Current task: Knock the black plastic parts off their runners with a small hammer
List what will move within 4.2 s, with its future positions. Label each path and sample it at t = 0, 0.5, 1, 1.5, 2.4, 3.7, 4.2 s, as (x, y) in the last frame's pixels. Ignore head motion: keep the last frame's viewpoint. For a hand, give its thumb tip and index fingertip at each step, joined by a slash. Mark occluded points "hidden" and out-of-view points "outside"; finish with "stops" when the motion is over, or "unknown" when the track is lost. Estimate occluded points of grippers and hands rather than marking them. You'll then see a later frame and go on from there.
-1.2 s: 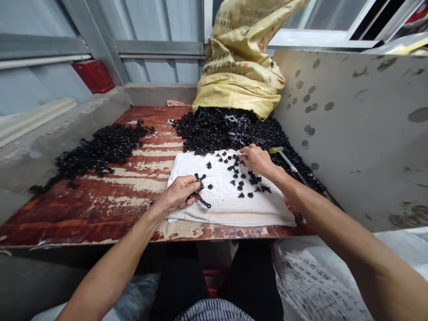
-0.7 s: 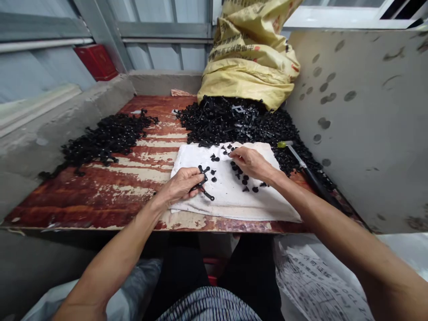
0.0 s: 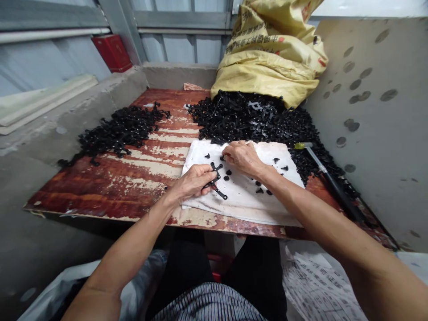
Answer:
right hand: (229, 155)/(223, 157) (234, 170)/(227, 171) (232, 158)/(224, 158) (219, 150)/(214, 151) (256, 165)/(250, 169) (270, 158)/(260, 156) (263, 158)/(257, 160)

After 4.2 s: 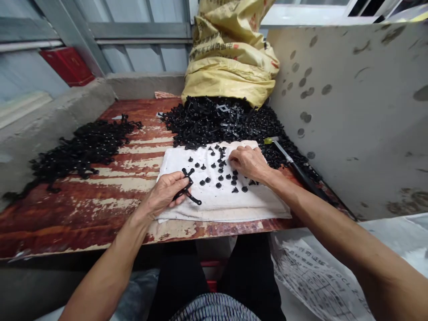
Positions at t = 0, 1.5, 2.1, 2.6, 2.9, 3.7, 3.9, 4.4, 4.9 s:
right hand: (235, 158)/(231, 160) (226, 147)/(219, 148) (220, 152)/(221, 145) (228, 147)/(226, 149) (224, 151)/(217, 151) (208, 149)/(208, 143) (206, 149)/(206, 142) (242, 145)/(239, 151) (254, 171)/(250, 170)

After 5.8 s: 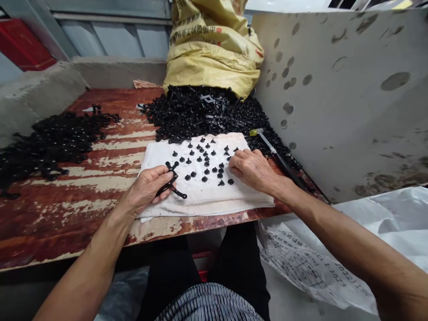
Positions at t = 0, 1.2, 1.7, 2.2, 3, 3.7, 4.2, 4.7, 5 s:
small hammer with yellow tip: (274, 152) (274, 152) (274, 152) (274, 152) (277, 147) (251, 191) (252, 189) (252, 188) (249, 192)
black plastic branched runner: (171, 180) (169, 182) (171, 181) (171, 179) (171, 182) (171, 189) stops
left hand: (179, 173)/(172, 180) (178, 174)/(171, 181) (179, 173)/(172, 181) (178, 172)/(171, 180) (185, 173)/(176, 182) (184, 181)/(175, 190) (185, 181)/(176, 191) (184, 182)/(176, 191) (182, 181)/(173, 188)
right hand: (233, 166)/(233, 172) (226, 162)/(221, 163) (224, 161)/(220, 164) (222, 168)/(220, 173) (268, 147)/(272, 148) (242, 189)/(246, 193) (242, 187)/(242, 189) (243, 186)/(240, 188) (240, 189)/(247, 199)

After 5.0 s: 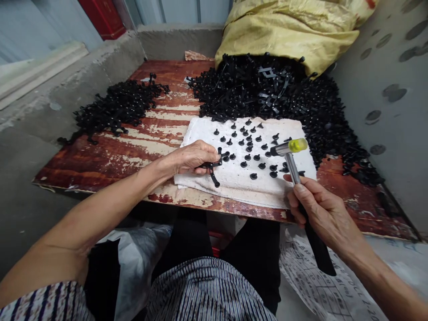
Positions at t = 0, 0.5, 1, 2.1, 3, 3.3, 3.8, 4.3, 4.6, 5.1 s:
small hammer with yellow tip: (300, 189) (280, 190) (284, 188) (284, 188) (282, 189) (271, 183) (261, 174) (271, 169) (254, 184) (266, 178)
black plastic branched runner: (212, 165) (212, 164) (212, 165) (212, 165) (212, 163) (212, 164) (212, 163) (221, 180) (222, 181) (214, 160)
left hand: (221, 159)/(214, 163) (223, 159)/(213, 164) (223, 159)/(213, 165) (223, 159)/(214, 165) (223, 159)/(215, 164) (223, 158)/(214, 164) (223, 161)/(215, 165) (237, 175)/(224, 176) (233, 176)/(225, 177) (229, 153)/(222, 156)
right hand: (293, 182)/(296, 196) (276, 188)/(268, 176) (280, 186)/(271, 178) (279, 186)/(273, 178) (277, 188)/(269, 176) (267, 186)/(258, 160) (266, 183)/(253, 151) (248, 159)/(250, 162) (234, 175)/(243, 184) (251, 165)/(251, 169)

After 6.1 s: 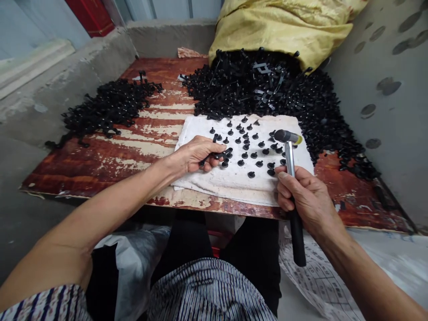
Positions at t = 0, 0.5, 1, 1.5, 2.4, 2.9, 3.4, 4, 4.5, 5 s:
small hammer with yellow tip: (292, 183) (292, 182) (292, 183) (292, 183) (259, 175) (263, 177) (275, 177) (291, 177) stops
black plastic branched runner: (214, 155) (214, 155) (214, 155) (214, 155) (215, 154) (216, 154) (225, 171) stops
left hand: (226, 149)/(223, 152) (226, 150)/(224, 151) (225, 150)/(223, 151) (226, 150)/(223, 152) (224, 150)/(221, 152) (226, 150)/(222, 152) (232, 169)/(222, 174) (236, 168)/(226, 173) (237, 168)/(225, 172) (234, 167)/(221, 166)
right hand: (278, 171)/(278, 173) (278, 171)/(278, 172) (277, 171)/(276, 172) (276, 172)/(277, 173) (264, 178)/(253, 145) (263, 183)/(253, 154) unknown

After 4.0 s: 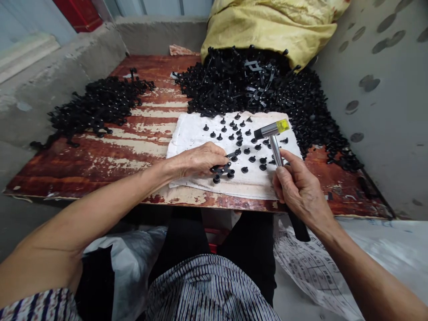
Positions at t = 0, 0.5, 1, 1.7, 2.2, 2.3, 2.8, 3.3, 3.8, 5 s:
small hammer with yellow tip: (282, 170) (281, 170) (278, 170) (273, 169) (270, 172) (282, 175) (252, 172) (255, 180) (295, 183) (294, 183)
black plastic branched runner: (221, 167) (222, 167) (220, 164) (215, 158) (216, 159) (221, 157) (235, 149) (227, 168) (226, 163) (227, 162)
left hand: (230, 164)/(220, 168) (230, 164)/(219, 168) (227, 163)/(215, 162) (222, 161)/(219, 157) (224, 161)/(216, 158) (228, 153)/(224, 153) (231, 143)/(233, 148) (235, 175)/(228, 172) (237, 160)/(230, 163) (237, 160)/(233, 159)

